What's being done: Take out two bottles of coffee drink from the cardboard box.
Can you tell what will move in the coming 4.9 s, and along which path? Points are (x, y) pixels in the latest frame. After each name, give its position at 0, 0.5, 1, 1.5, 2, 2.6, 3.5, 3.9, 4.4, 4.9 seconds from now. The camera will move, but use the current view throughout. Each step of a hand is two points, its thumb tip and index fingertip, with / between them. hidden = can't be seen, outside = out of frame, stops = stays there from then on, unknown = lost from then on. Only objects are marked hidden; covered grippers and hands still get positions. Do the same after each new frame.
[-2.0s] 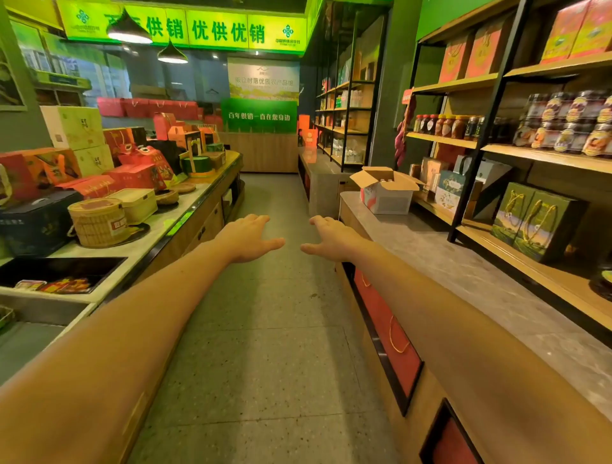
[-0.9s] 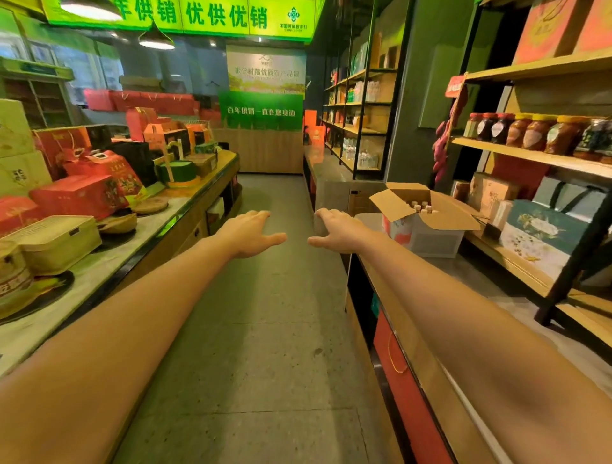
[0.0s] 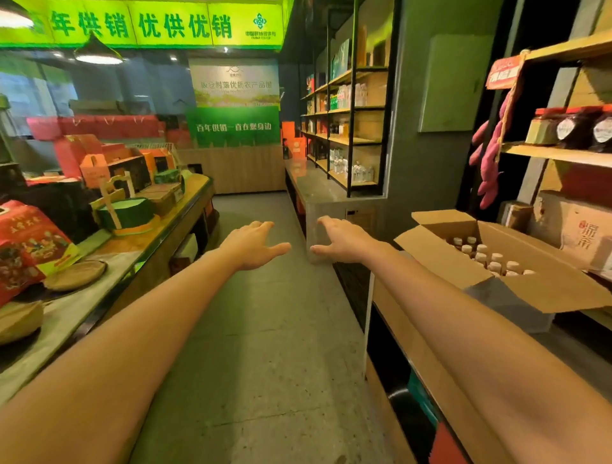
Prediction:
Nescafe coffee bottle: hidden hidden hidden hidden (478, 254) (478, 254) (478, 258) (480, 236) (457, 165) (381, 155)
Nescafe coffee bottle: hidden hidden hidden hidden (494, 265) (494, 265) (493, 269) (495, 245) (477, 177) (401, 150)
left hand: (290, 243)/(270, 219) (319, 191)/(305, 179) (346, 177)/(340, 170) (406, 181)/(409, 173) (480, 213)/(490, 206) (484, 245)/(491, 240) (479, 262)/(488, 262) (488, 238)/(494, 238) (467, 157)/(471, 159) (385, 146)/(384, 146)
right hand: (310, 248)/(318, 219) (331, 195)/(335, 179) (355, 184)/(361, 172) (417, 191)/(430, 183) (488, 223)/(508, 218) (488, 251)/(503, 251) (488, 269)/(494, 266) (494, 241)/(503, 239) (479, 165)/(483, 165) (395, 140)/(396, 142)

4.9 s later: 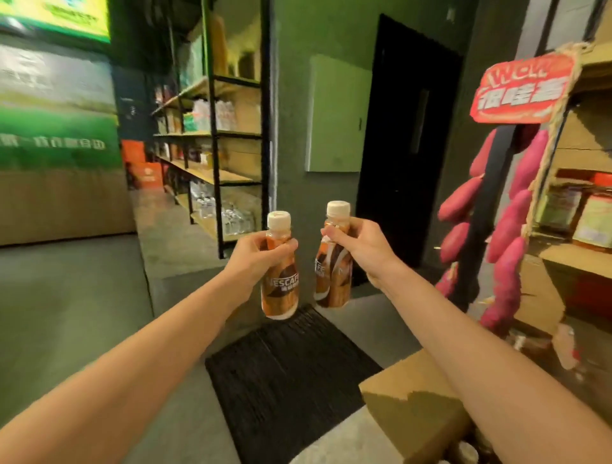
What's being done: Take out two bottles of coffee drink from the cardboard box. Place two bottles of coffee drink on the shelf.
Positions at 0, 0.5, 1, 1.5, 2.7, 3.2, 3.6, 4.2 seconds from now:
Nescafe coffee bottle: (279, 268) outside outside outside (107, 162) (158, 163) (188, 162) (204, 162)
Nescafe coffee bottle: (334, 256) (54, 240) outside (26, 174) (119, 163) (165, 161) (188, 160) (202, 160)
left hand: (288, 243)/(284, 241) outside outside outside (110, 154)/(112, 155) (161, 155)/(163, 157) (189, 155)/(194, 156) (204, 156)/(209, 156)
right hand: (314, 228)/(315, 229) (40, 210)/(46, 218) outside (14, 158)/(20, 160) (117, 154)/(121, 155) (166, 155)/(170, 156) (191, 155)/(195, 155) (205, 155)/(210, 156)

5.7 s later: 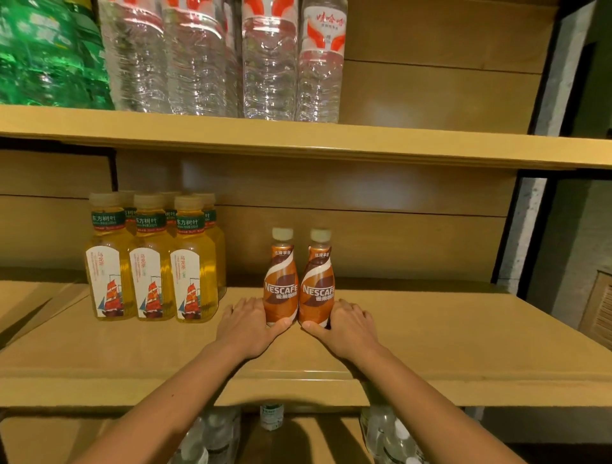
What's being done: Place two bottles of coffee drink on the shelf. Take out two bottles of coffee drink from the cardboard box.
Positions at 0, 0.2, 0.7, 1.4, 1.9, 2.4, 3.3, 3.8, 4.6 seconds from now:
left hand: (292, 317)/(270, 300) (292, 306)/(273, 292) (290, 306)/(261, 290) outside unknown
right hand: (302, 321)/(326, 309) (302, 310)/(322, 300) (307, 311)/(332, 301) outside unknown

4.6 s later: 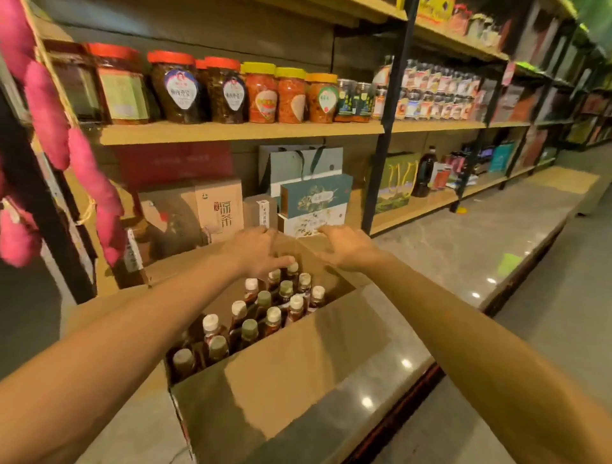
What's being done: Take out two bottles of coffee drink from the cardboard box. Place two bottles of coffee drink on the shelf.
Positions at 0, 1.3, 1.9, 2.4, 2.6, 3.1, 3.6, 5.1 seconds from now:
Nescafe coffee bottle: hidden (252, 297) (244, 282) (193, 226) (152, 220) outside hidden hidden
Nescafe coffee bottle: hidden (274, 286) (263, 274) (220, 217) (187, 204) outside hidden hidden
left hand: (296, 256)/(276, 230) (259, 301)/(251, 294) (249, 280)/(248, 274) (195, 206)/(187, 203) (149, 188)/(141, 184) unknown
right hand: (315, 250)/(319, 231) (279, 289)/(270, 283) (259, 275)/(253, 263) (213, 205)/(207, 198) (175, 186)/(161, 175) outside unknown

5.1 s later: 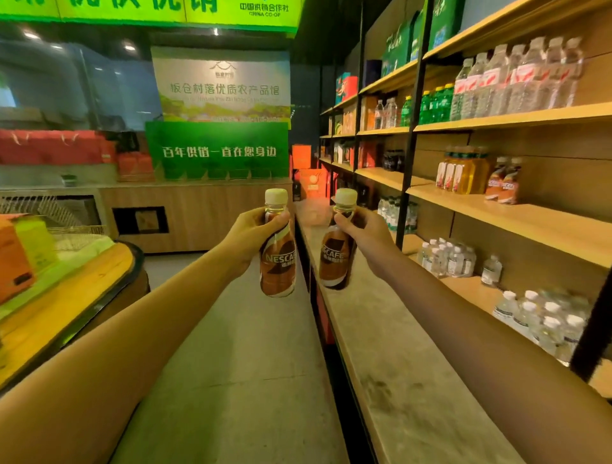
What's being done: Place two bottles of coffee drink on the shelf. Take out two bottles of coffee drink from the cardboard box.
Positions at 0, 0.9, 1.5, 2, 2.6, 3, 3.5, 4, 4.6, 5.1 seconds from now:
Nescafe coffee bottle: (277, 245) (404, 187) (449, 183) (469, 185) (475, 186) (483, 188) (498, 192) (501, 192) (501, 192) hidden
Nescafe coffee bottle: (338, 241) (432, 185) (458, 180) (470, 180) (473, 178) (482, 183) (497, 185) (491, 180) (491, 180) hidden
left hand: (290, 211)/(293, 214) (411, 170)/(413, 173) (449, 163)/(454, 167) (469, 168)/(473, 168) (469, 174)/(478, 173) (462, 193)/(475, 200) (481, 200)/(488, 197) (476, 195)/(482, 189) (473, 226)/(507, 216) (466, 408)/(544, 451)
right hand: (336, 213)/(335, 207) (432, 171)/(436, 175) (465, 167)/(473, 167) (478, 171)/(485, 171) (479, 174)/(494, 175) (474, 198)/(487, 205) (489, 200)/(503, 208) (483, 196)/(510, 198) (486, 233)/(519, 234) (471, 443)/outside

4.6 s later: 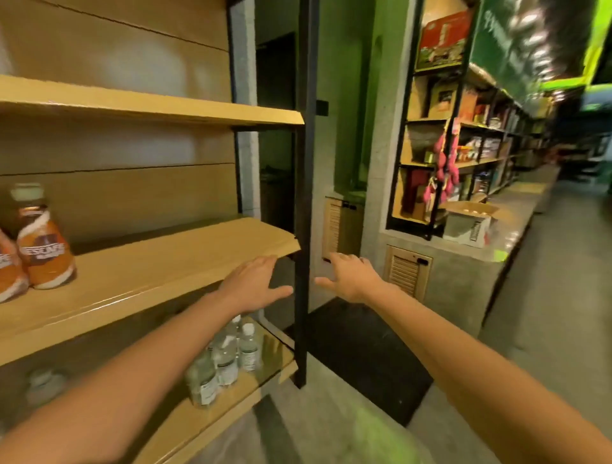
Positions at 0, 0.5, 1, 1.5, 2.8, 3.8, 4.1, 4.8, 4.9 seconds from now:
left hand: (308, 284)/(290, 251) (579, 292)/(562, 272) outside outside/(608, 194) (499, 191)/(488, 188) (470, 221)/(461, 221) (469, 225)/(459, 226) (469, 217)/(462, 218) (470, 212)/(463, 212)
right hand: (325, 276)/(338, 253) (598, 286)/(606, 268) outside outside (499, 193)/(496, 191) (469, 221)/(460, 220) (471, 224)/(461, 224) (469, 219)/(462, 219) (469, 214)/(462, 215)

